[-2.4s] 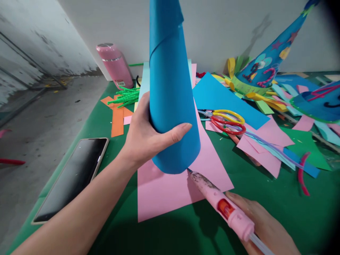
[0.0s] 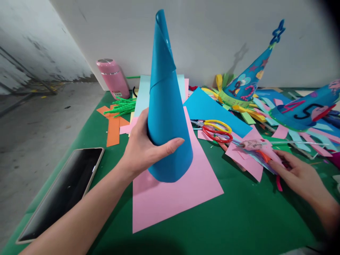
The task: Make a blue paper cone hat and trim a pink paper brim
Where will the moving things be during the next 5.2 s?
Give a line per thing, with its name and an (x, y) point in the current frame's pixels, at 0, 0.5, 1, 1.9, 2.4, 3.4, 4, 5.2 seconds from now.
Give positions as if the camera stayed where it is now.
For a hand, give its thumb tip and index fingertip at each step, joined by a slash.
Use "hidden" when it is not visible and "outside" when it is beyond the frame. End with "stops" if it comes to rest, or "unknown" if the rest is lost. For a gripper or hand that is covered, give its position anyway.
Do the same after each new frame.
blue paper cone: (167, 112) (168, 113) (169, 114) (171, 110) (171, 111) (167, 103) (171, 101) (168, 106)
right hand: (267, 158)/(268, 154) (232, 160)/(238, 134) (169, 165)/(182, 114) (170, 165)/(179, 118) (170, 165)/(179, 119) (134, 100)/(152, 68) (141, 103)/(154, 78) (145, 109)/(157, 74)

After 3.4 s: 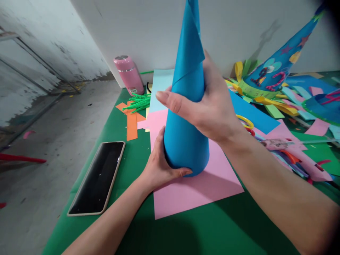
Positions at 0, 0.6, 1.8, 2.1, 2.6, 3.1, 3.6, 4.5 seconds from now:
blue paper cone: (188, 96) (192, 94) (192, 99) (190, 101) (189, 102) (191, 107) (191, 102) (191, 103)
left hand: (189, 172)/(163, 126) (190, 173)/(164, 126) (192, 212)/(190, 202) (184, 174)/(172, 168) (133, 146)/(135, 148) (210, 141)/(171, 106) (206, 139)/(178, 115) (208, 139)/(177, 110)
right hand: (161, 93)/(176, 57) (165, 97)/(177, 69) (168, 103)/(180, 64) (167, 102)/(178, 62) (166, 104)/(178, 61) (169, 103)/(180, 65) (164, 101)/(181, 51) (167, 102)/(177, 63)

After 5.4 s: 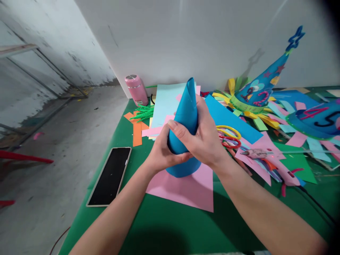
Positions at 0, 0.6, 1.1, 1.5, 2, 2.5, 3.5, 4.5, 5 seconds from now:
blue paper cone: (184, 124) (176, 125) (176, 127) (177, 135) (177, 135) (177, 134) (177, 134) (177, 127) (177, 127)
yellow-handled scissors: (226, 130) (226, 130) (226, 130) (218, 128) (234, 115) (233, 117) (231, 120) stops
red-handled scissors: (227, 140) (227, 140) (227, 140) (227, 140) (237, 127) hidden hidden (226, 128) (226, 128)
flat blue paper piece: (226, 115) (226, 115) (226, 115) (226, 115) (211, 107) (213, 108) (216, 108) stops
left hand: (194, 156)/(183, 128) (188, 154)/(175, 127) (188, 150)/(174, 126) (189, 149)/(173, 121) (189, 151)/(174, 123) (188, 150)/(174, 121) (189, 151)/(174, 122) (188, 153)/(174, 125) (188, 153)/(174, 125)
right hand: (169, 124)/(180, 103) (162, 124)/(168, 103) (172, 126)/(173, 108) (220, 130)/(222, 129) (235, 120)/(236, 119) unknown

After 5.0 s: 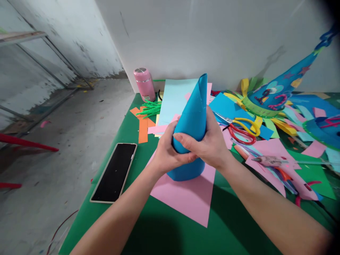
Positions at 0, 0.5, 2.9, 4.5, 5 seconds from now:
large pink paper sheet: (186, 184) (190, 188) (183, 175) stops
light purple pipe cleaner: hidden hidden hidden (246, 108) (212, 109)
left hand: (201, 156)/(187, 125) (202, 160)/(195, 121) (198, 147)/(184, 117) (237, 119)/(233, 121) (279, 179)/(272, 159)
right hand: (177, 136)/(188, 111) (177, 131)/(199, 100) unknown

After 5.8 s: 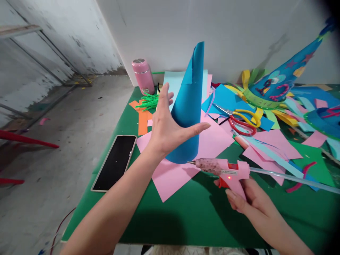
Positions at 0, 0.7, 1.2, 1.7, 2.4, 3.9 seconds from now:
blue paper cone: (188, 110) (183, 99) (184, 102) (186, 102) stops
pink hot glue gun: (228, 171) (220, 177) (206, 181) (200, 184) (192, 186) (195, 190)
left hand: (210, 129)/(175, 86) (206, 113)/(184, 101) (206, 116)/(185, 104) (205, 118)/(186, 106) (205, 116)/(186, 103) (208, 118)/(186, 108)
right hand: (230, 188)/(223, 179) (219, 197)/(214, 182) (206, 199)/(204, 183) (205, 197)/(199, 181) (202, 196)/(195, 182) (205, 201)/(196, 184)

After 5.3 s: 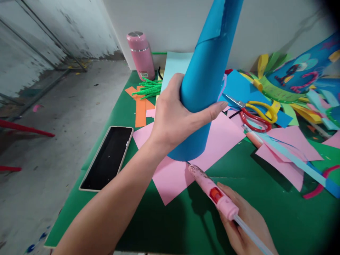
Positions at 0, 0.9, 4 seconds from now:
pink hot glue gun: (214, 193) (220, 192) (320, 178)
right hand: (227, 206)/(215, 190) (230, 206)/(219, 189) (249, 145)/(270, 114)

